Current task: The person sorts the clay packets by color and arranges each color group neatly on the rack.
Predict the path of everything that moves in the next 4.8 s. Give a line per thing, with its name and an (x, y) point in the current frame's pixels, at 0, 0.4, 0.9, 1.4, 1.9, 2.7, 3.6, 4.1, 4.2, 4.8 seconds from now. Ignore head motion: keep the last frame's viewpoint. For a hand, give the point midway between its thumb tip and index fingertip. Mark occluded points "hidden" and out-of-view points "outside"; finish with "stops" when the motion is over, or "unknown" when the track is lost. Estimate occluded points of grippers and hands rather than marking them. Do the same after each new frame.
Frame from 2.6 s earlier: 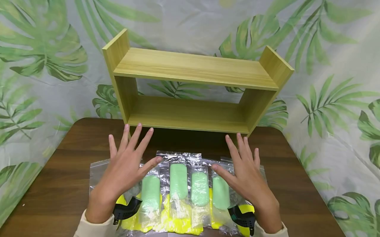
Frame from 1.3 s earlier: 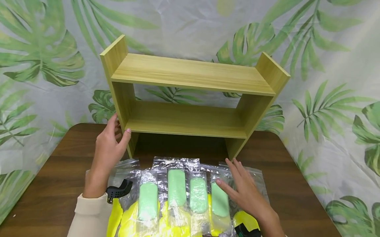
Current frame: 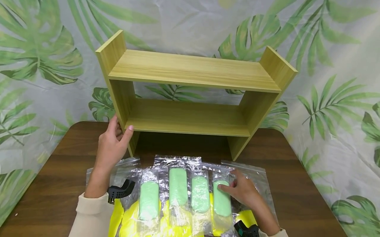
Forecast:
green clay packet: (222, 201) (222, 201) (222, 198) (223, 194) (224, 188) (220, 177) (232, 154) (240, 139) (245, 135) (246, 114)
right hand: (226, 177) (225, 181) (224, 183) (223, 175) (226, 169) (224, 164) (230, 152) (233, 149) (236, 144) (243, 127)

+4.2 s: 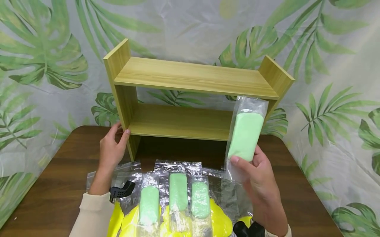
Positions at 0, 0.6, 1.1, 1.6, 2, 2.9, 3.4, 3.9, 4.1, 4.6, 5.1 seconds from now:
green clay packet: (245, 140) (245, 120) (250, 107) (253, 102) (252, 98) (250, 84) (249, 81) (249, 80) (248, 79) (243, 79) (240, 78)
right hand: (236, 149) (243, 133) (255, 121) (266, 113) (260, 109) (259, 95) (260, 91) (258, 89) (256, 90) (250, 90) (248, 89)

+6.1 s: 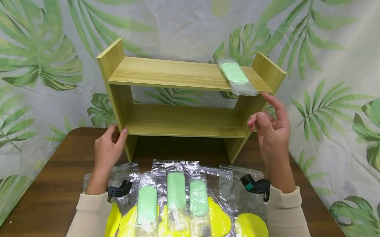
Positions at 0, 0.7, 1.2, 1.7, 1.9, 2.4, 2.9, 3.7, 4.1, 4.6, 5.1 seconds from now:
right hand: (261, 105) (237, 138) (226, 149) (220, 157) (217, 160) (212, 166) (210, 172) (205, 182) (206, 185) (207, 183) (209, 183)

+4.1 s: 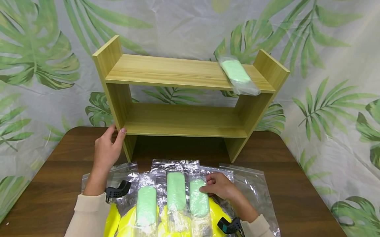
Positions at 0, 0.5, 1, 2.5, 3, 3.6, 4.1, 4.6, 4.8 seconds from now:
green clay packet: (200, 201) (200, 199) (199, 198) (200, 191) (198, 186) (198, 178) (197, 173) stops
right hand: (206, 186) (207, 183) (209, 184) (204, 180) (204, 184) (204, 181) (205, 176) stops

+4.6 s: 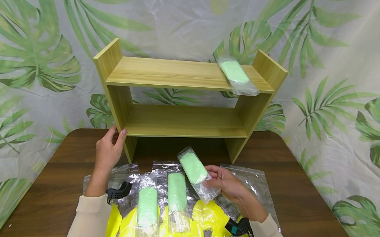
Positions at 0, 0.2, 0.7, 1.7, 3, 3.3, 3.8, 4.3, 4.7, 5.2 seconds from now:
green clay packet: (197, 173) (196, 173) (195, 174) (205, 155) (210, 103) (212, 93) (208, 91) (206, 93) (208, 90) (211, 84)
right hand: (204, 176) (204, 177) (205, 178) (215, 161) (215, 115) (217, 105) (215, 101) (212, 110) (214, 109) (218, 103)

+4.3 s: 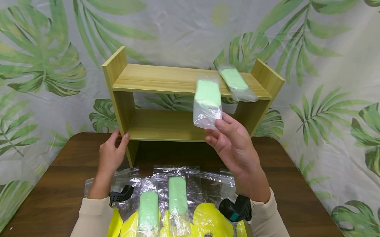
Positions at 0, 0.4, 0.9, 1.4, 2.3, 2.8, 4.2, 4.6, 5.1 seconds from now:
green clay packet: (208, 99) (210, 96) (212, 90) (211, 86) (208, 80) stops
right hand: (214, 115) (215, 114) (219, 108) (218, 107) (215, 101) (214, 101) (205, 140) (201, 151) (194, 160)

